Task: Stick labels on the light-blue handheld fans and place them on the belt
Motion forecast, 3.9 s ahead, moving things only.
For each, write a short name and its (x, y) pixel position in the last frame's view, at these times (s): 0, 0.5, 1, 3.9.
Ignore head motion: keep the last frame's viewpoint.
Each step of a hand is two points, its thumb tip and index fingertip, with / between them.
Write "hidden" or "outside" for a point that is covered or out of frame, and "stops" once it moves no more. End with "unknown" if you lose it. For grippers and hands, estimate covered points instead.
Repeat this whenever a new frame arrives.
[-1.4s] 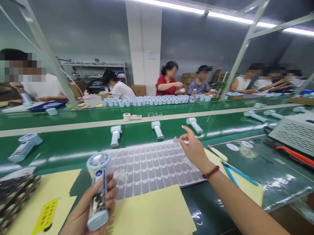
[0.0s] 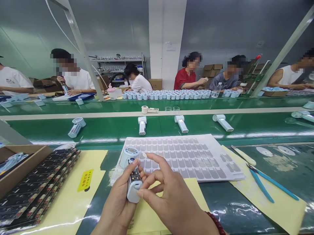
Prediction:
light-blue handheld fan: (133, 174) (133, 174) (132, 174) (117, 195)
small translucent label: (143, 155) (143, 156) (142, 155) (135, 198)
left hand: (140, 163)/(138, 160) (140, 162)/(138, 161) (138, 164)/(137, 165) (124, 185)/(128, 181)
right hand: (142, 195)/(142, 157) (142, 195)/(142, 157) (137, 198)/(141, 156) (134, 193)/(138, 198)

